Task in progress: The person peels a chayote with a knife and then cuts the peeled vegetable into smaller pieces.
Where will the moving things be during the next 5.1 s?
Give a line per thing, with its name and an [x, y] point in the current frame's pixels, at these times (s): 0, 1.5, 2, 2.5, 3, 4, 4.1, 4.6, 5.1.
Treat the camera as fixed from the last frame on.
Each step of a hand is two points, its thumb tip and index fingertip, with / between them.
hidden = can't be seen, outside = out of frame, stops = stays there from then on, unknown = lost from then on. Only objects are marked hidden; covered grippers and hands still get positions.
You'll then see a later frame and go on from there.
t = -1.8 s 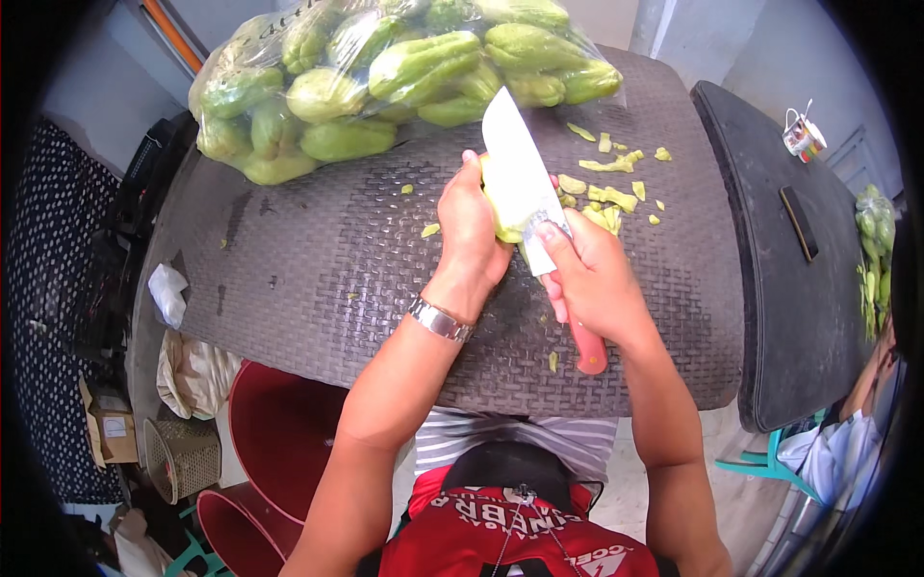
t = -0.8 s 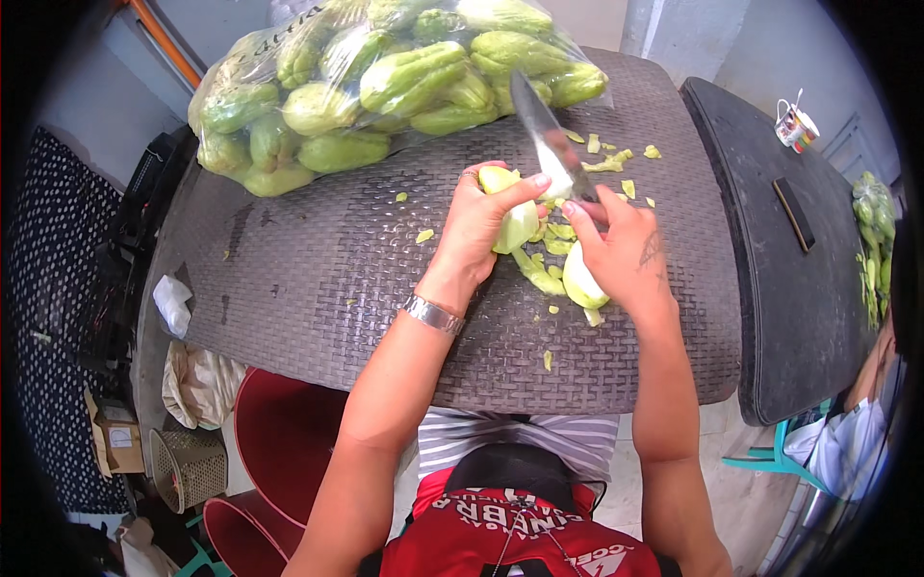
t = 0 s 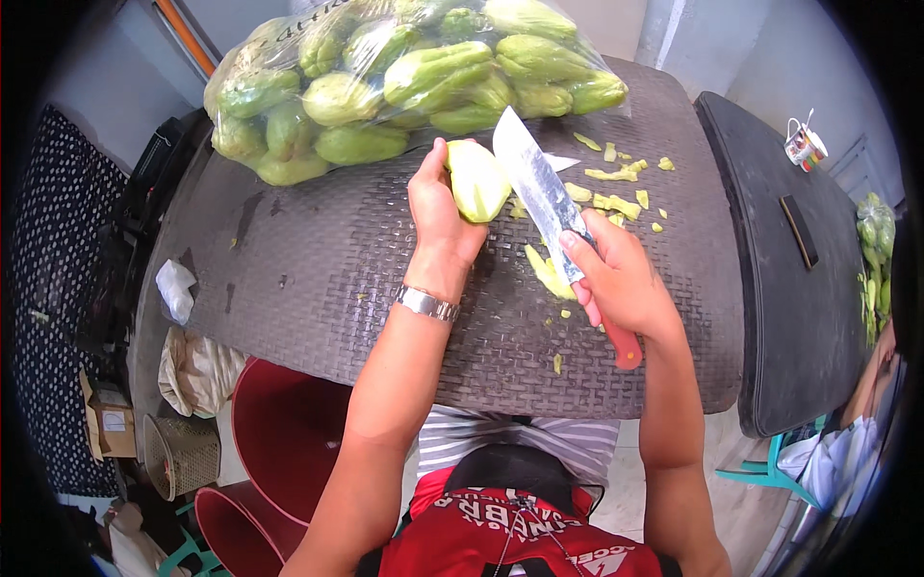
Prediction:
kitchen knife with red handle: [560, 231] [544, 246] [541, 244] [540, 244] [536, 241] [533, 206] [525, 210] [511, 220] [512, 229]
right hand: [565, 242]/[563, 249] [547, 259]/[560, 271] [542, 257]/[550, 273] [542, 257]/[547, 270] [539, 253]/[542, 266] [549, 242]/[549, 215] [546, 256]/[541, 222] [532, 273]/[529, 234] [527, 283]/[532, 261]

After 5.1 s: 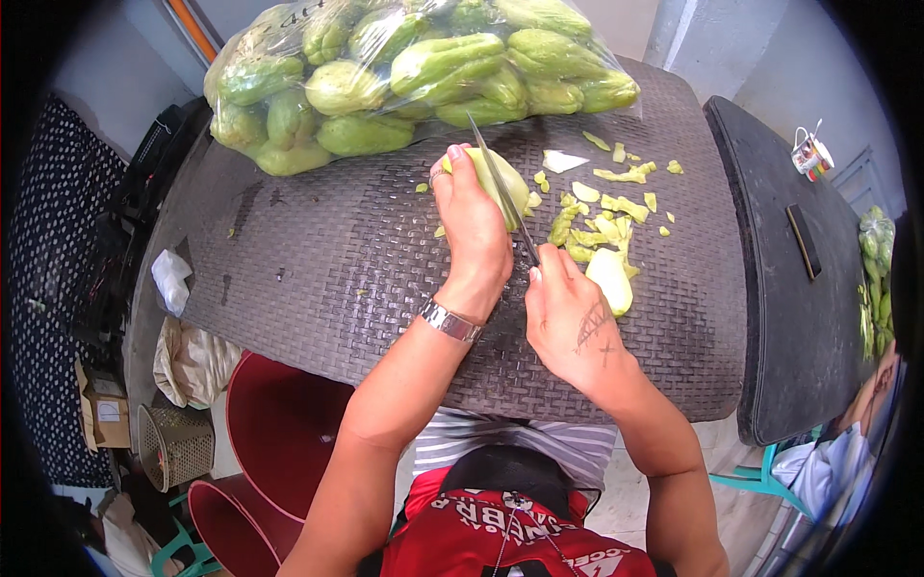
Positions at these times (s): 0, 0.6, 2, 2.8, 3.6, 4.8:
kitchen knife with red handle: [520, 228] [522, 230] [558, 237] [585, 226] [651, 201] [685, 172]
peeled chayote half: [497, 188] [497, 187] [491, 194] [488, 187] [267, 421] hidden
left hand: [447, 148]/[473, 150] [443, 147]/[467, 144] [442, 138]/[467, 150] [449, 134]/[463, 139] [254, 398]/[253, 392] [593, 308]/[618, 261]
right hand: [533, 284]/[540, 261] [546, 278]/[549, 262] [574, 256]/[578, 249] [591, 239]/[594, 233] [646, 202]/[646, 195] [673, 212]/[687, 211]

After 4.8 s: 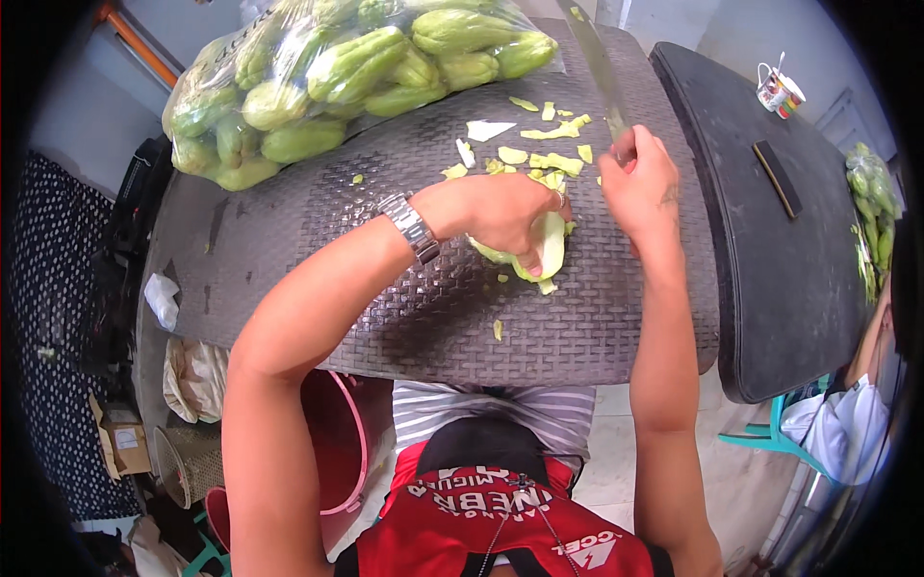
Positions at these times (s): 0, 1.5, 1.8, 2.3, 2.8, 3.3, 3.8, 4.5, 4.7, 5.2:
kitchen knife with red handle: [612, 115] [476, 211] [531, 156] [546, 133] [510, 201] [494, 219] [496, 222] [492, 224] stops
peeled chayote half: [543, 247] [464, 178] [456, 190] [391, 154] [403, 174] [414, 181] [409, 189] [412, 191] [417, 195] [420, 199]
left hand: [533, 268]/[558, 219] [496, 218]/[491, 194] [509, 216]/[498, 193] [422, 164]/[416, 145] [409, 144]/[447, 155] [403, 155]/[447, 156] [398, 158]/[443, 164] [399, 168]/[432, 168] [402, 173]/[432, 173] [411, 175]/[447, 175]
right hand: [606, 159]/[622, 155] [483, 235]/[533, 217] [537, 178]/[581, 191] [542, 156]/[542, 190] [508, 190]/[498, 209] [489, 217]/[494, 233] [491, 218]/[486, 230] [489, 219]/[484, 231] stops

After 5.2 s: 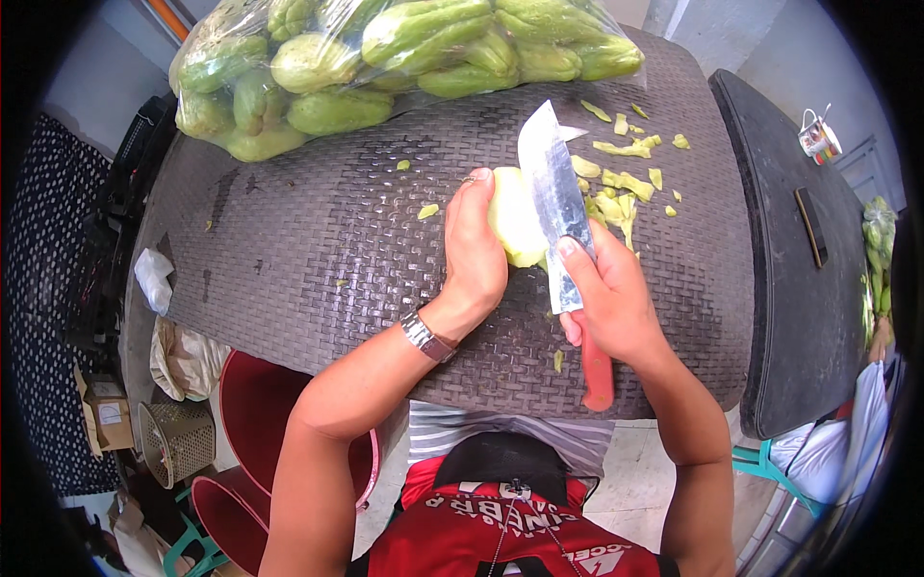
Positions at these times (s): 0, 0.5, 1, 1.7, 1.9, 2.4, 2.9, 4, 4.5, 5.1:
kitchen knife with red handle: [564, 251] [570, 251] [562, 256] [558, 264] [555, 270] [561, 265] [569, 251] [555, 318] [513, 340] [503, 342]
peeled chayote half: [517, 216] [529, 220] [510, 207] [504, 198] [483, 182] [518, 213] [527, 216] [510, 235] [517, 279] [510, 291]
left hand: [478, 173]/[515, 178] [496, 170]/[541, 183] [477, 163]/[513, 172] [475, 153]/[507, 165] [450, 140]/[484, 147] [477, 157]/[537, 186] [489, 167]/[540, 177] [439, 192]/[536, 208] [446, 223]/[555, 239] [454, 249]/[548, 246]
right hand: [565, 244]/[549, 250] [570, 242]/[553, 251] [563, 249]/[552, 260] [558, 258]/[550, 271] [555, 266]/[545, 281] [562, 257]/[550, 271] [572, 241]/[556, 252] [551, 355]/[589, 347] [496, 399]/[556, 335] [493, 386]/[550, 305]

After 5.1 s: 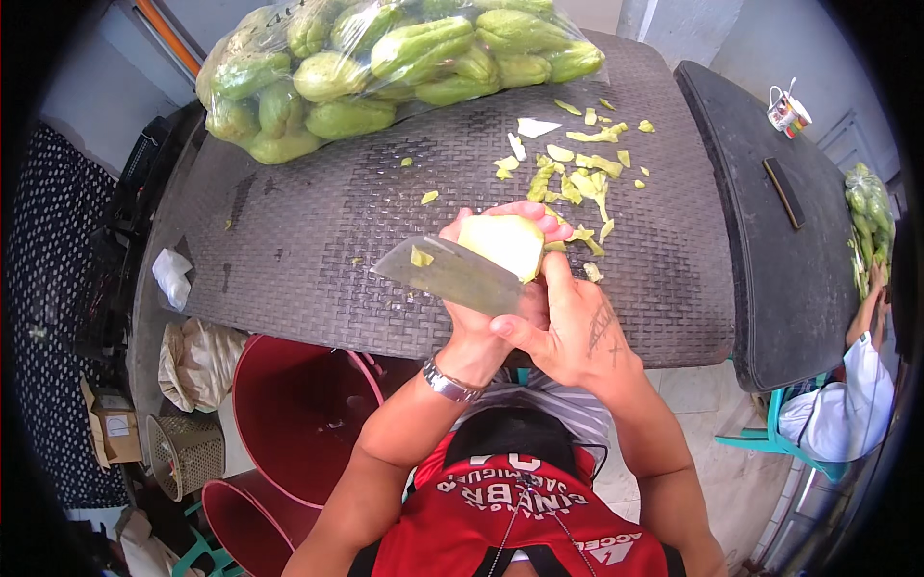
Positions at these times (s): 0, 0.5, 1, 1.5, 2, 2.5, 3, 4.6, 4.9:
kitchen knife with red handle: [500, 290] [494, 300] [501, 293] [492, 269] [485, 203] [567, 155] [544, 151] [496, 204] [498, 205]
peeled chayote half: [501, 245] [480, 246] [492, 250] [514, 254] [502, 189] [489, 149] [489, 154] [473, 151] [474, 151]
left hand: [453, 215]/[528, 206] [436, 218]/[510, 209] [437, 221]/[513, 194] [446, 231]/[512, 201] [434, 166]/[503, 166] [444, 116]/[494, 123] [458, 121]/[497, 128] [432, 124]/[484, 120] [434, 125]/[483, 122]
right hand: [493, 323]/[537, 261] [490, 334]/[545, 263] [495, 325]/[551, 271] [498, 303]/[548, 245] [506, 248]/[519, 189] [578, 147]/[557, 166] [563, 183]/[555, 144] [497, 234]/[546, 237] [499, 229]/[546, 239]

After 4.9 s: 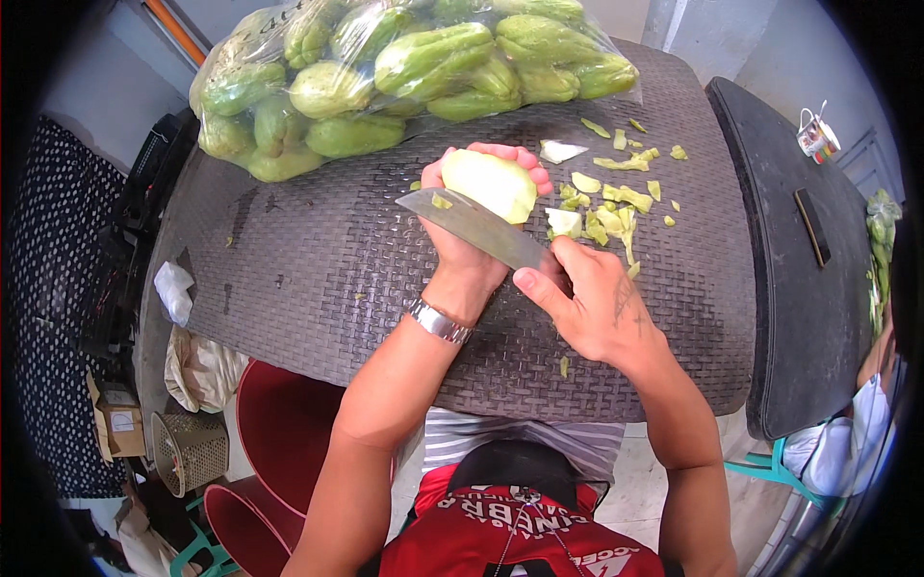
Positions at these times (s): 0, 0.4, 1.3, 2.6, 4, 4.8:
kitchen knife with red handle: [514, 248] [515, 245] [513, 243] [552, 218] [520, 244] [516, 240]
peeled chayote half: [489, 185] [505, 193] [485, 191] [476, 181] [455, 176] [476, 184]
left hand: [445, 153]/[501, 152] [460, 164]/[517, 165] [433, 170]/[493, 156] [437, 134]/[487, 148] [408, 157]/[464, 136] [424, 158]/[480, 129]
right hand: [514, 279]/[565, 286] [518, 276]/[565, 284] [513, 277]/[564, 268] [553, 239]/[586, 256] [523, 271]/[567, 285] [519, 270]/[563, 276]

